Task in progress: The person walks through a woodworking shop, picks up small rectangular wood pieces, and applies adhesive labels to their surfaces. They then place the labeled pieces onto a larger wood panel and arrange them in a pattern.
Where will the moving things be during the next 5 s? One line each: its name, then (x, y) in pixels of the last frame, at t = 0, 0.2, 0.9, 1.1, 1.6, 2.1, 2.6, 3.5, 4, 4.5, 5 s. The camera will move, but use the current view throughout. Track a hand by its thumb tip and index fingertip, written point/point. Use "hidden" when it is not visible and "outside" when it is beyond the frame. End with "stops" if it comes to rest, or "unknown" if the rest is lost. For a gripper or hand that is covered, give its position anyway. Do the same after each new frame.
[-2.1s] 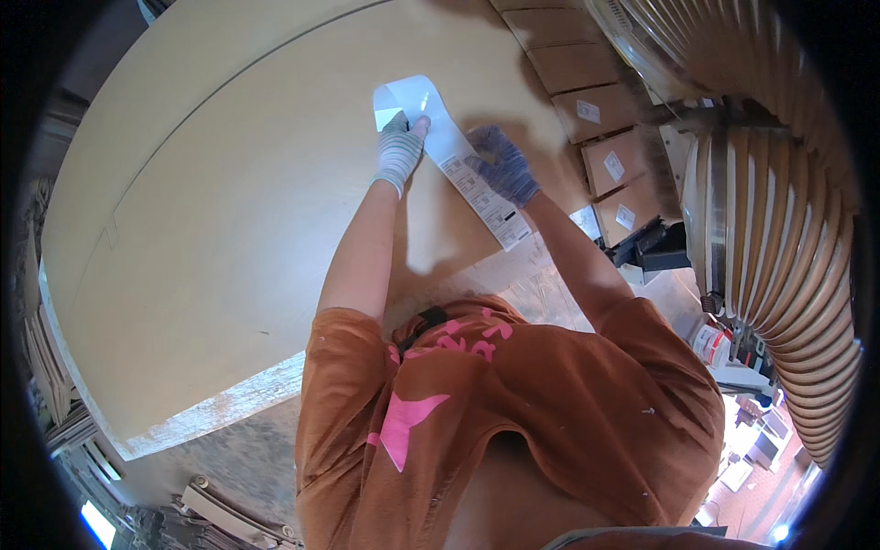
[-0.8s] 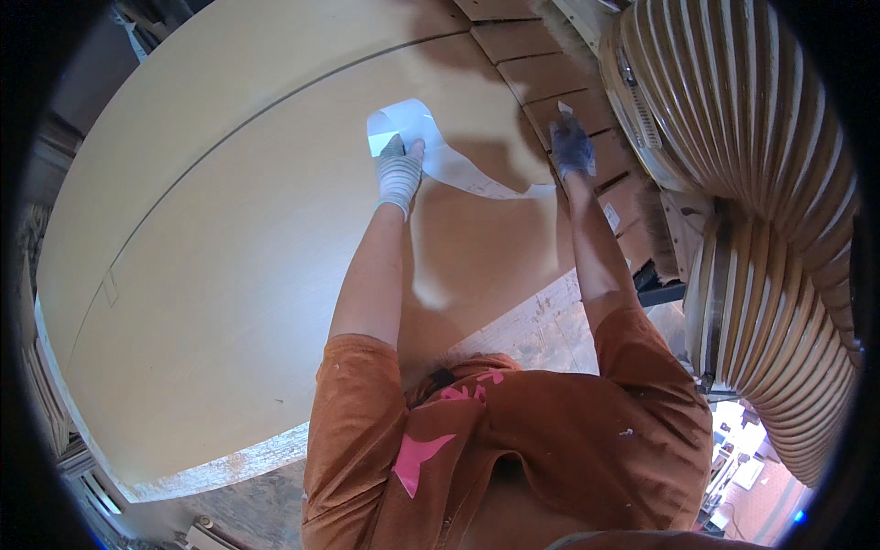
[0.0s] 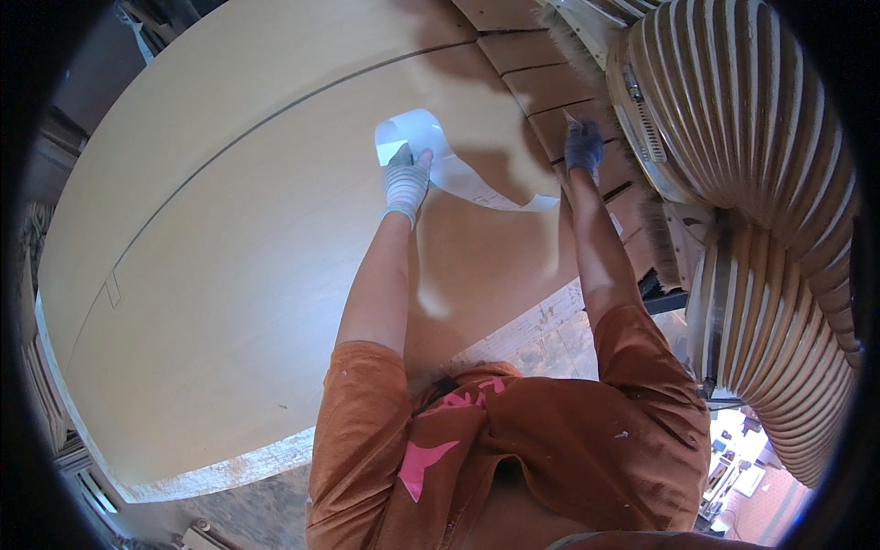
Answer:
long white label backing strip: (447, 168) (446, 168) (446, 169) (447, 171) (428, 211) (408, 208) (402, 201) (390, 186) (407, 136) (381, 138) (387, 134)
left hand: (425, 152)/(414, 150) (424, 154)/(418, 154) (428, 154)/(423, 148) (431, 153)/(418, 142) (427, 182)/(386, 153) (399, 181)/(377, 153) (392, 175)/(366, 149) (370, 166)/(345, 148) (352, 154)/(363, 143) (383, 154)/(385, 152) (383, 149)/(381, 154)
right hand: (572, 118)/(584, 113) (571, 123)/(583, 120) (576, 129)/(581, 126) (577, 134)/(585, 124) (582, 136)/(589, 131) (574, 133)/(580, 125) unknown

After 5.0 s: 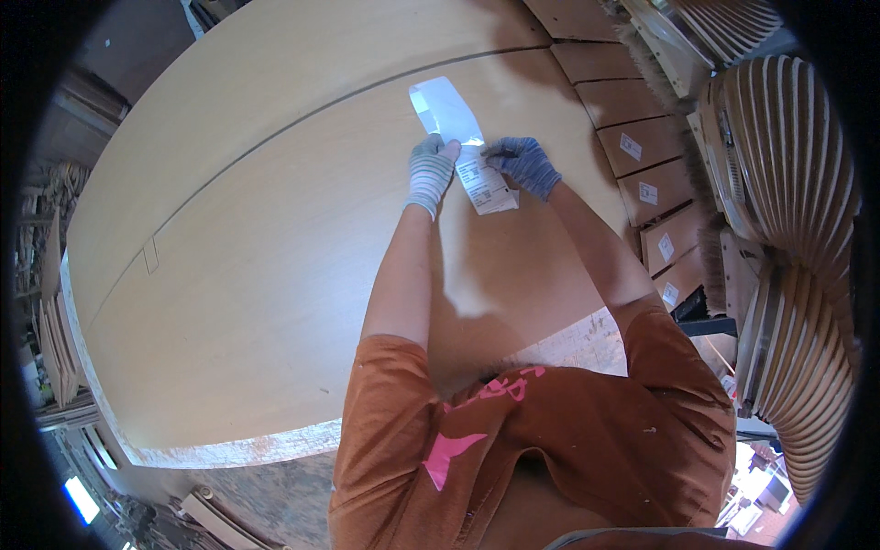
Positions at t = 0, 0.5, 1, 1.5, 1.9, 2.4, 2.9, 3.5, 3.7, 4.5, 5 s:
long white label backing strip: (459, 131) (469, 117) (483, 108) (483, 103) (483, 102) (482, 100) (472, 100) (473, 100) (462, 97) (455, 98) (456, 109)
white printed adhesive label: (470, 162) (481, 156) (651, 91) (626, 91) (615, 107) (620, 108) stops
white printed adhesive label: hidden hidden (497, 155) (500, 154) (500, 154) (501, 155) (495, 148) (510, 134) (587, 72) stops
left hand: (454, 145)/(452, 149) (460, 125)/(456, 132) (469, 100)/(468, 106) (473, 101)/(471, 106) (471, 101)/(469, 106) (473, 104)/(471, 109) (459, 99)/(460, 100) (456, 94)/(454, 99) (447, 92)/(447, 98) (431, 86)/(433, 88) (429, 89)/(423, 85)
right hand: (489, 160)/(484, 154) (498, 149)/(494, 144) (651, 96)/(647, 95) (627, 86)/(628, 90) (602, 112)/(605, 93) (559, 56)/(572, 45) (514, 133)/(510, 108) (522, 127)/(521, 120) (597, 68)/(597, 70) (512, 147)/(506, 135) (526, 166)/(527, 167)

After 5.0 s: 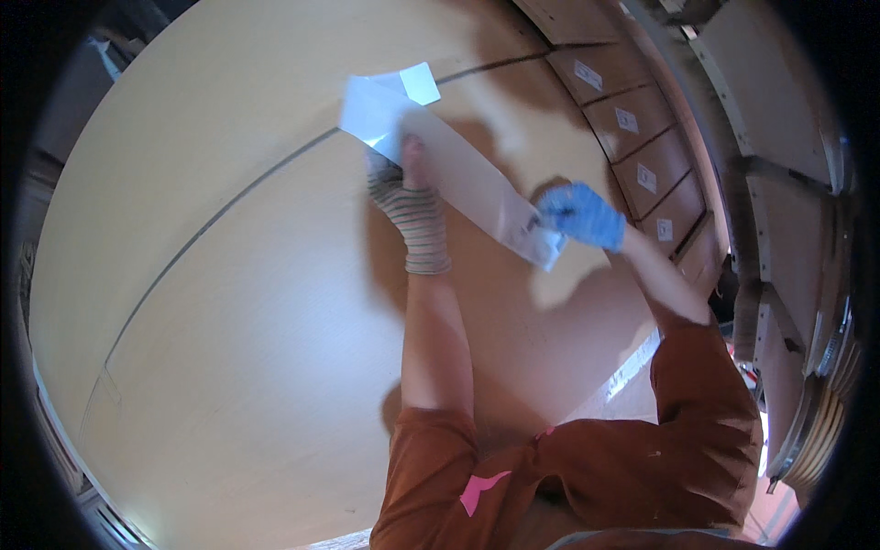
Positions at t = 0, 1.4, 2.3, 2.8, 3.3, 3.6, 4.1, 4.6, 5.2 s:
long white label backing strip: (447, 158) (504, 204) (495, 222) (491, 233) (497, 230) stops
white printed adhesive label: hidden (509, 76) (509, 103) (506, 108) (640, 63) (628, 66) (607, 66) stops
white label with black bar: hidden (569, 365) (547, 389) (525, 412) stops
white label with black bar: hidden (560, 346) (541, 369) (521, 391) stops
left hand: (409, 138)/(398, 130) (488, 158)/(466, 101) (500, 150)/(476, 118) (486, 156)/(484, 138) stops
right hand: (541, 224)/(540, 221) (527, 100)/(522, 80) (512, 126)/(521, 110) (527, 121)/(528, 114) (643, 65)/(634, 64) (638, 66)/(641, 68) (594, 77)/(606, 61) (608, 87)/(610, 81) (609, 89)/(608, 78)

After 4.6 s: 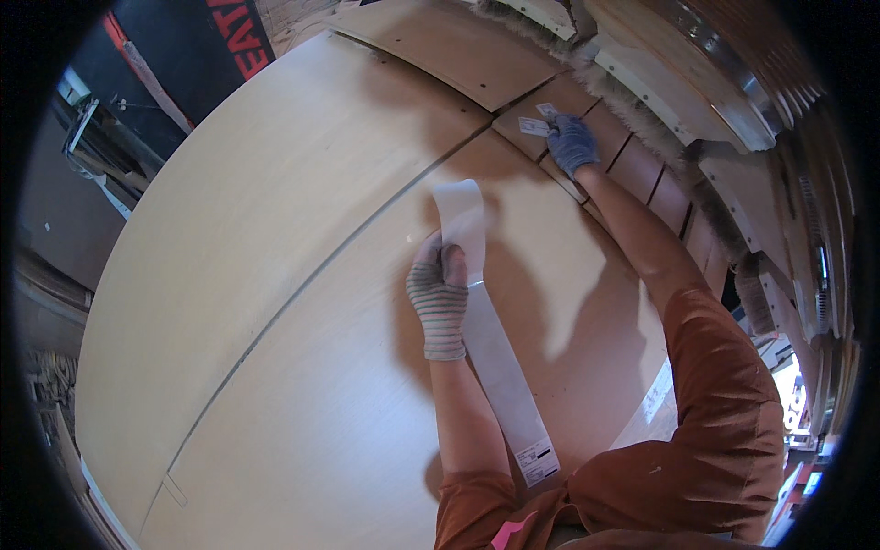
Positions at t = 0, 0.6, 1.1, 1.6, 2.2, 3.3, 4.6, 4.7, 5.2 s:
white printed adhesive label: (547, 111) (548, 112) (549, 113) (548, 111) (548, 112) (532, 60) (477, 71) stops
right hand: (551, 128)/(552, 121) (553, 131)/(549, 119) (557, 127)/(559, 120) (549, 131)/(554, 124) (548, 131)/(549, 119) (550, 55)/(549, 55) (509, 64)/(518, 55) (507, 63)/(517, 54) (488, 94)/(481, 80)

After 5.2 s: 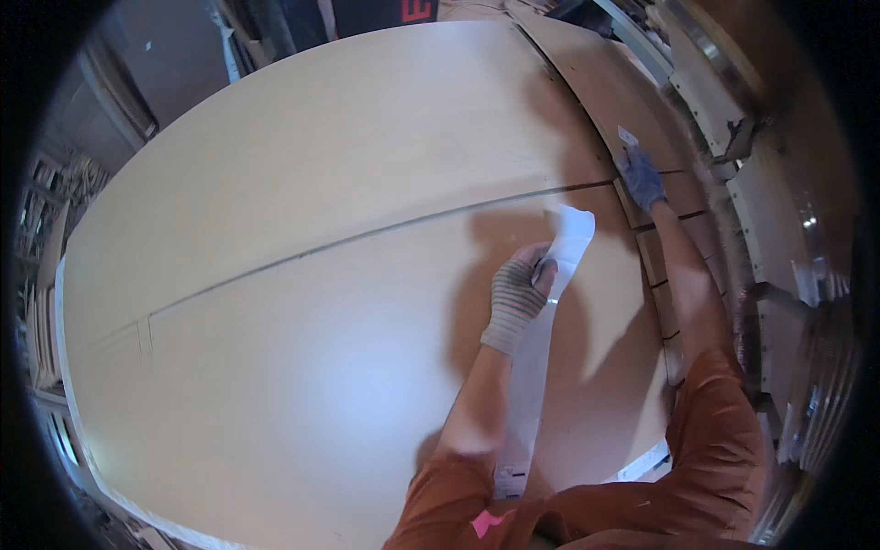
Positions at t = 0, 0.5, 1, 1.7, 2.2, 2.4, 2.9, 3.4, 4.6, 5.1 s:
long white label backing strip: (533, 344) (515, 375) (406, 455) (309, 495) (299, 475) (296, 473) (244, 431) (246, 423) (285, 421) (269, 365)
white label with black bar: (510, 487) (531, 506) (467, 527) (368, 544) (353, 528) (349, 549) (461, 435) (459, 454) (458, 482) (458, 482)
white label with black bar: (512, 473) (532, 502) (453, 520) (345, 525) (338, 509) (338, 507) (287, 487) (300, 489) (321, 500) (283, 240)
left hand: (548, 266)/(547, 247) (473, 295)/(472, 274) (392, 478)/(407, 450) (314, 491)/(310, 467) (309, 476)/(305, 457) (306, 475)/(301, 458) (266, 474)/(260, 457) (274, 470)/(268, 452) (307, 438)/(304, 417) (262, 375)/(262, 366)
right hand: (623, 160)/(622, 145) (531, 391)/(534, 349) (426, 480)/(423, 458) (374, 546)/(359, 522) (362, 533)/(359, 526) (364, 537)/(360, 532) (473, 436)/(461, 427) (475, 441)/(487, 429) (344, 472)/(333, 463) (321, 223)/(319, 225)

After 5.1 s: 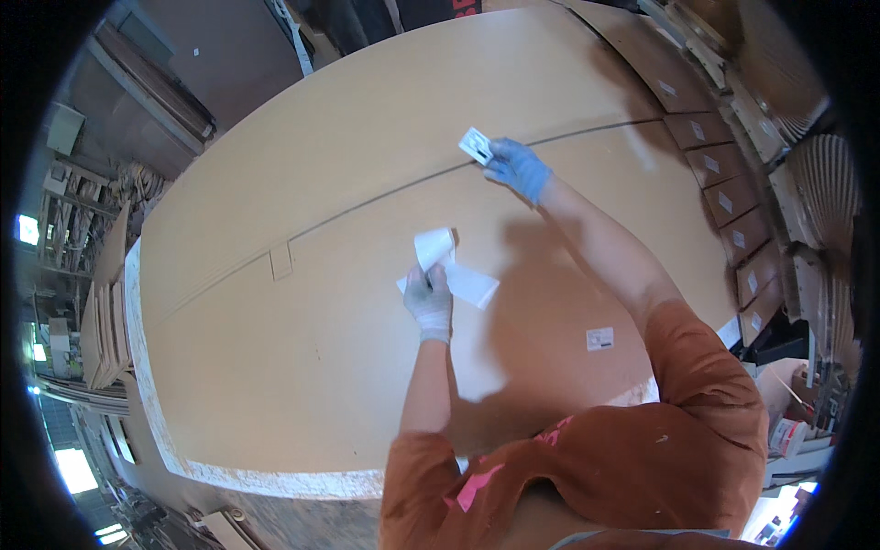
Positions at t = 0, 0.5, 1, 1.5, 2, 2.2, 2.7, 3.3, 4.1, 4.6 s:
long white label backing strip: (440, 258) (438, 260) (436, 259) (436, 254) (466, 286) (554, 345) (641, 450) (661, 478) (578, 446) (581, 437)
white label with black bar: (477, 146) (549, 86) (499, 120) (499, 120) (499, 120) (499, 120) (499, 120) (499, 120) hidden hidden
left hand: (435, 267)/(431, 262) (437, 272)/(433, 270) (437, 271)/(433, 271) (436, 267)/(434, 264) (467, 289)/(462, 279) (555, 360)/(551, 348) (644, 446)/(658, 420) (662, 481)/(660, 467) (584, 446)/(579, 444) (578, 438)/(578, 435)
right hand: (488, 144)/(483, 148) (553, 87)/(547, 88) (518, 109)/(521, 102) (481, 160)/(491, 127) (599, 342)/(609, 313) (619, 403)/(641, 373) (656, 445)/(661, 432) (659, 499)/(663, 487) (598, 442)/(597, 441) (580, 413)/(577, 412)

